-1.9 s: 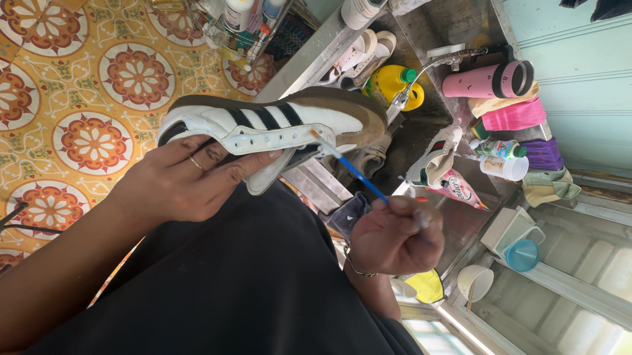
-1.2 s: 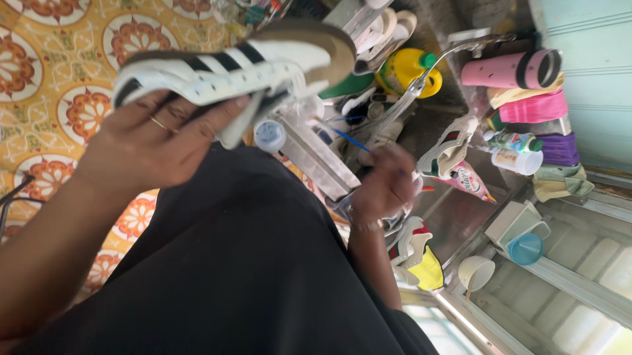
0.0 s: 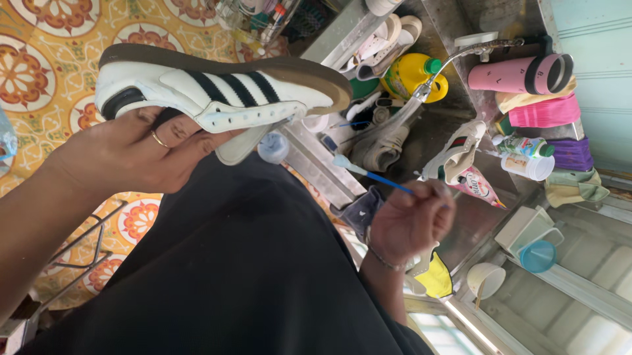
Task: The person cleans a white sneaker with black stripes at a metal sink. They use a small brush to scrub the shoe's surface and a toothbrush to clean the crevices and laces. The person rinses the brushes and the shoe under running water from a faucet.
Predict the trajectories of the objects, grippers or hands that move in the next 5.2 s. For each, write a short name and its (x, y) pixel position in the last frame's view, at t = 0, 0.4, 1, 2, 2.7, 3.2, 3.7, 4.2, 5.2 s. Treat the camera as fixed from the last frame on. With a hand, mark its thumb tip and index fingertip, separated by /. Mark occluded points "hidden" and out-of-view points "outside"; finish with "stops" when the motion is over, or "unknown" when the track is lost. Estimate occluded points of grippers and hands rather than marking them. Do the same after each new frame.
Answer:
white sneaker with black stripes and brown sole: (222, 94) (241, 103) (239, 105) (237, 103) (246, 106) (260, 98) (288, 98) (290, 98) (300, 94)
thin blue-handled brush: (383, 180) (372, 162) (384, 165) (390, 163) (370, 163) (401, 156) (380, 160) (388, 153) (369, 154)
left hand: (201, 122)/(233, 99) (216, 140)/(244, 118) (217, 148)/(238, 123) (218, 147)/(238, 118) (225, 149)/(243, 125) (217, 135)/(246, 123) (232, 150)/(238, 152) (232, 152)/(243, 154) (245, 155)/(254, 150)
right hand: (437, 202)/(438, 193) (428, 204)/(433, 188) (438, 207)/(445, 194) (444, 204)/(450, 191) (424, 202)/(431, 189) (457, 206)/(464, 192) (438, 194)/(440, 181) (439, 185)/(440, 171) (412, 206)/(416, 197)

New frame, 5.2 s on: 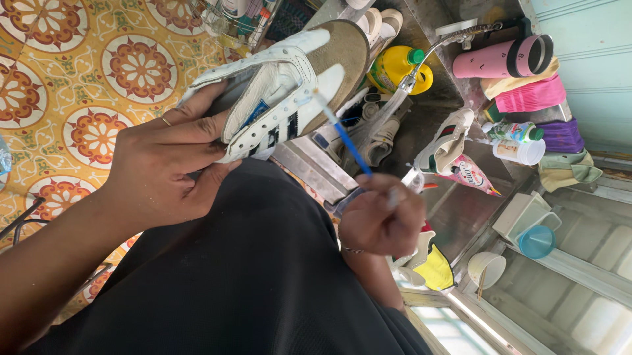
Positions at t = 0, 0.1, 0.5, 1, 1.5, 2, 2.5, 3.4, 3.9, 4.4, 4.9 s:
white sneaker with black stripes and brown sole: (276, 91) (276, 87) (268, 79) (201, 82) (206, 75) (238, 93) (248, 93) (252, 108) (245, 110) (235, 126) (240, 125)
thin blue-handled brush: (351, 146) (332, 158) (328, 157) (275, 143) (290, 141) (348, 141) (349, 145) (353, 143) (386, 151) (367, 142) (375, 146)
left hand: (226, 154)/(235, 148) (225, 154)/(236, 148) (224, 145)/(237, 137) (188, 137)/(187, 128) (183, 134)/(188, 127) (205, 148)/(209, 140) (212, 151)/(218, 143) (222, 157)/(226, 143) (215, 152)/(223, 136) (214, 151)/(238, 133) (215, 154)/(242, 135)
right hand: (396, 195)/(399, 186) (378, 204)/(384, 199) (374, 199)/(378, 195) (287, 142)/(287, 137) (318, 136)/(314, 134) (394, 180)/(398, 166) (392, 189)/(396, 178) (399, 196)/(402, 181) (437, 209)/(435, 191) (358, 134)/(435, 74) (365, 134)/(429, 77)

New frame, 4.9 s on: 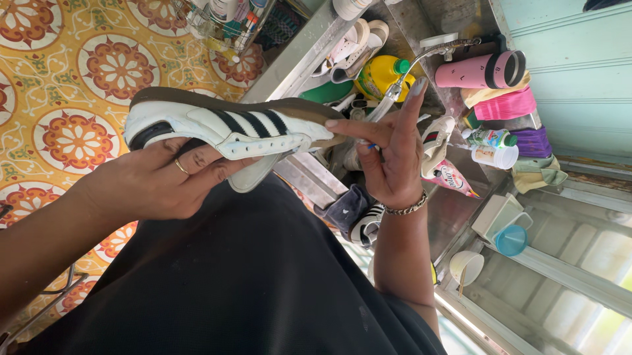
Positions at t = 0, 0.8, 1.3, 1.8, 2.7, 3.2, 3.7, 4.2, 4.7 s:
white sneaker with black stripes and brown sole: (237, 128) (195, 71) (256, 69) (295, 84) (274, 98) (431, 186) (408, 236) (424, 249) (424, 249)
thin blue-handled brush: (370, 147) (261, 146) (269, 148) (364, 156) hidden hidden hidden hidden hidden
small clear cup of pale blue paste: hidden (255, 148) (262, 148) (350, 154) outside hidden hidden hidden hidden
left hand: (213, 157)/(240, 138) (184, 121)/(183, 115) (231, 110)/(235, 100) (268, 116)/(266, 107) (264, 117)/(261, 108) (393, 197)/(400, 194) (391, 242)/(401, 236) (403, 251)/(412, 244) (363, 128)/(362, 123)
right hand: (360, 136)/(420, 82) (257, 157)/(272, 117) (256, 167)/(296, 124) (344, 157)/(391, 159) outside (386, 221)/(398, 218) (361, 298)/(368, 298) (366, 290)/(373, 287) (375, 165)/(372, 158)

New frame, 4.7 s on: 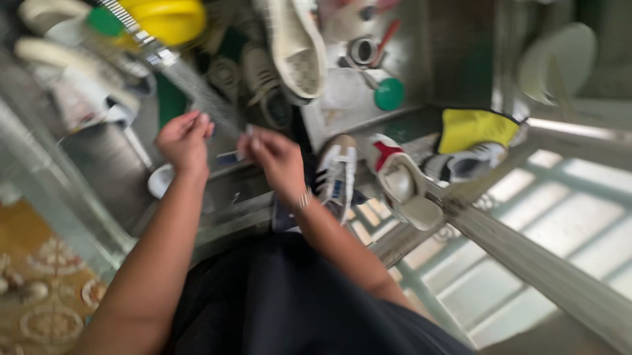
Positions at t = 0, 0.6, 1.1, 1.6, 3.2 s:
left hand: (205, 115)/(200, 110) (224, 95)/(228, 92) (227, 104)/(219, 75) (170, 165)/(178, 141) (105, 166)/(78, 142)
right hand: (254, 143)/(249, 134) (229, 94)/(228, 89) (270, 110)/(278, 97) (241, 102)/(244, 102) (229, 158)/(252, 146)

